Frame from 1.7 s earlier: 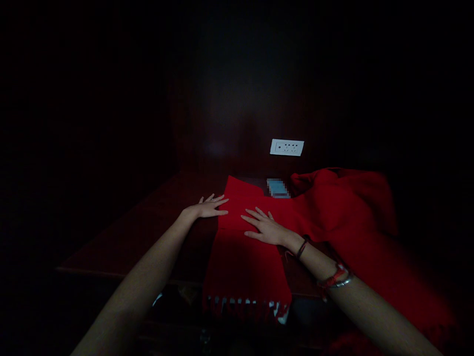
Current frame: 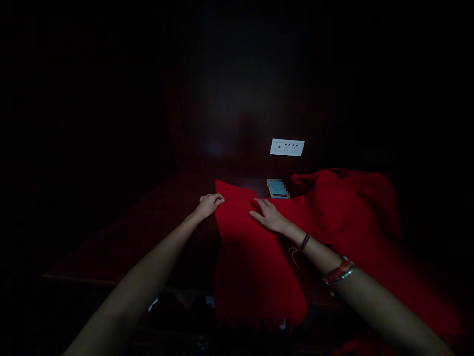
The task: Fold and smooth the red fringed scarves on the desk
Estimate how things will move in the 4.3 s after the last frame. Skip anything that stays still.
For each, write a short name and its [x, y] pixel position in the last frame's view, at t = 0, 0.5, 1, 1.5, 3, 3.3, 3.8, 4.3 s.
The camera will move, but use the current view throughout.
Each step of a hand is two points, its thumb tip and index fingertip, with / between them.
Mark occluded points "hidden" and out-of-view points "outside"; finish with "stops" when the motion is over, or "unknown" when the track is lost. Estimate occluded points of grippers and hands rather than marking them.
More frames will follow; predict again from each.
red fringed scarf: [243, 216] [247, 216] [241, 217] [249, 216] [251, 218] [252, 219] [251, 219] [248, 216]
left hand: [223, 200]/[224, 202] [221, 206]/[225, 198] [222, 202]/[225, 201] [233, 213]/[234, 202] [247, 231]/[246, 212] unknown
right hand: [252, 212]/[254, 200] [254, 221]/[255, 207] [243, 217]/[248, 207] [267, 205]/[266, 202] [255, 234]/[258, 211] [263, 238]/[259, 220] [257, 220]/[262, 206] [254, 221]/[260, 209]

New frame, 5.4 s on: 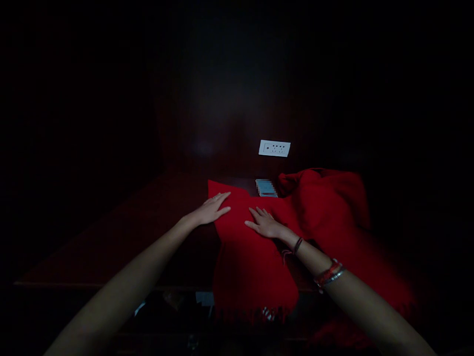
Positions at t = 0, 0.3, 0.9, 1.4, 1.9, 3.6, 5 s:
red fringed scarf: [238, 216] [240, 216] [240, 218] [247, 220] [249, 218] [258, 212] [211, 207]
right hand: [245, 222]/[250, 208] [247, 206]/[254, 206] [254, 237]/[255, 224] [269, 229]/[263, 225] [258, 230]/[256, 215] [224, 214]/[226, 210] [353, 142]/[351, 136]

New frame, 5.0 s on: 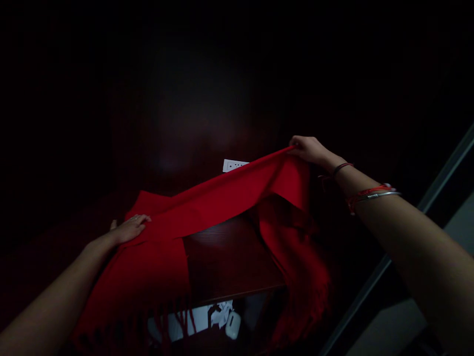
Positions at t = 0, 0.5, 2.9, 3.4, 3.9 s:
red fringed scarf: [164, 220] [177, 229] [271, 196] [249, 188] [207, 224]
left hand: [143, 224]/[150, 223] [159, 227]/[167, 222] unknown
right hand: [288, 153]/[287, 149] [261, 139]/[260, 139] [278, 177]/[274, 171] [265, 176]/[265, 169] [221, 215]/[220, 210]

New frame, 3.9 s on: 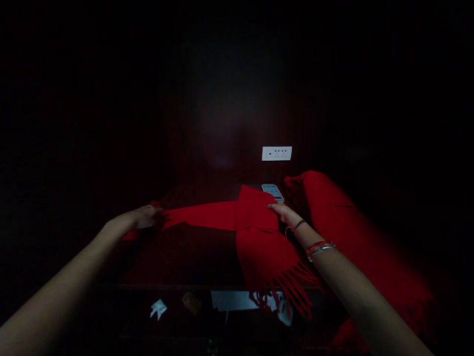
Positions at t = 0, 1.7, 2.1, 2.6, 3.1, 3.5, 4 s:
left hand: [170, 215]/[174, 208] [239, 207]/[235, 200] [263, 233]/[262, 212] unknown
right hand: [265, 207]/[264, 202] [267, 205]/[269, 194] [281, 232]/[273, 215] [279, 231]/[271, 211] [260, 224]/[260, 213] [252, 214]/[252, 205] [253, 214]/[252, 207]

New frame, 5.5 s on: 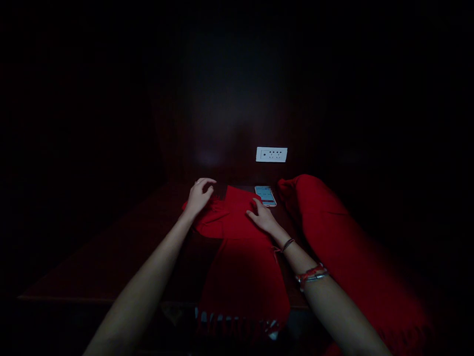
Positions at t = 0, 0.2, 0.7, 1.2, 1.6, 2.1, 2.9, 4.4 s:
left hand: [216, 195]/[219, 189] [210, 211]/[210, 199] [214, 205]/[227, 189] [227, 202]/[222, 177] [211, 203]/[217, 196] [203, 191]/[207, 182] [205, 205]/[206, 205] [192, 184]/[192, 177]
right hand: [248, 212]/[252, 198] [244, 219]/[248, 205] [237, 219]/[243, 193] [249, 204]/[247, 202] [264, 200]/[274, 189] [278, 188]/[275, 186] [282, 190]/[282, 192] unknown

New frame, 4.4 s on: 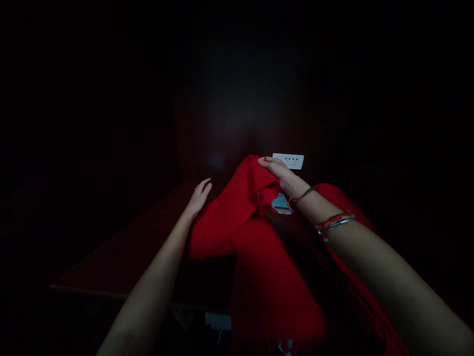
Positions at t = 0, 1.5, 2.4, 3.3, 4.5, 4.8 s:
red fringed scarf: hidden [238, 225] [236, 222] [255, 234] [262, 232] [262, 235]
left hand: [211, 186]/[210, 180] [222, 201]/[224, 195] [175, 196]/[172, 182] [215, 221]/[218, 213] [253, 254]/[252, 239] [246, 251]/[247, 247]

